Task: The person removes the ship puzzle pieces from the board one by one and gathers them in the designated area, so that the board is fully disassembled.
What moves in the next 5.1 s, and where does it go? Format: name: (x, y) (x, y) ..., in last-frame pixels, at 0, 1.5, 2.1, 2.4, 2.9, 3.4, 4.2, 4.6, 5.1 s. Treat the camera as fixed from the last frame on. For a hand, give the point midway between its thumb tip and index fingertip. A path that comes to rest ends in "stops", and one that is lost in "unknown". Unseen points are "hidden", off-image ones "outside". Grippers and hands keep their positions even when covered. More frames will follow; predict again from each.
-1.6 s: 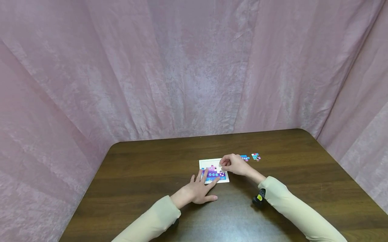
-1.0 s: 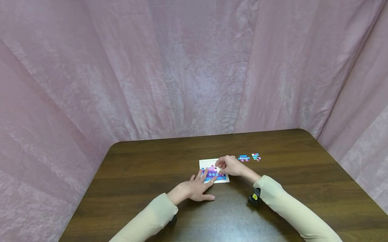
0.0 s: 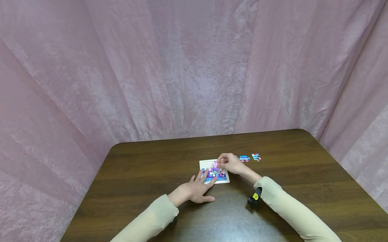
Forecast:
pink and purple center puzzle piece: (215, 169) (230, 166) (236, 166) (240, 166) (246, 168) stops
right hand: (216, 164) (229, 162) (235, 161) (239, 162) (245, 164) (246, 165) (243, 165) (236, 165) (228, 169)

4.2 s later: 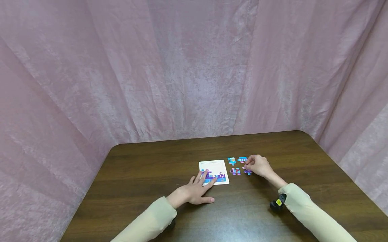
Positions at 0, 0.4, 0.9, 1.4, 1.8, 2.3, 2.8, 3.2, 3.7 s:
right hand: (243, 166) (235, 166) (227, 170) (221, 174) (219, 176) (219, 175) (219, 176) (214, 173) (208, 171)

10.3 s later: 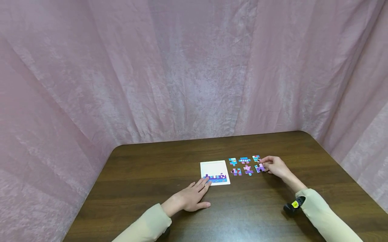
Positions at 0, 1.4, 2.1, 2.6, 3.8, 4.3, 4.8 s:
right hand: (259, 163) (258, 164) (244, 163) (237, 166) (222, 176) stops

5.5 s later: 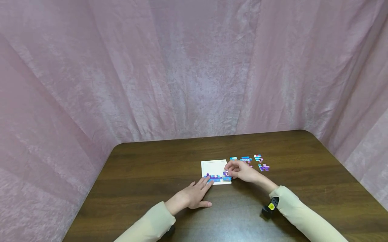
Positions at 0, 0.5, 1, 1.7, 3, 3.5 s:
blue and purple corner puzzle piece: (227, 177) (233, 178) (238, 180) (239, 182) (241, 185) hidden
right hand: (224, 171) (231, 172) (235, 174) (236, 179) (224, 177) (217, 179)

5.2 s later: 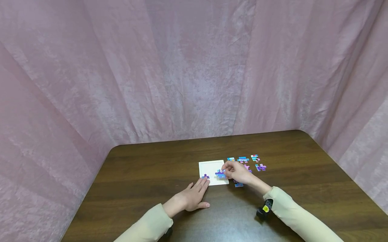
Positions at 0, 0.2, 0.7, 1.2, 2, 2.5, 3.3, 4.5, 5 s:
blue and purple edge puzzle piece: (220, 174) (223, 175) (228, 175) (234, 176) (243, 177) (250, 178) (251, 182) hidden (256, 180)
right hand: (221, 172) (223, 172) (228, 172) (233, 172) (242, 173) (249, 174) (249, 179) (229, 176) (218, 178)

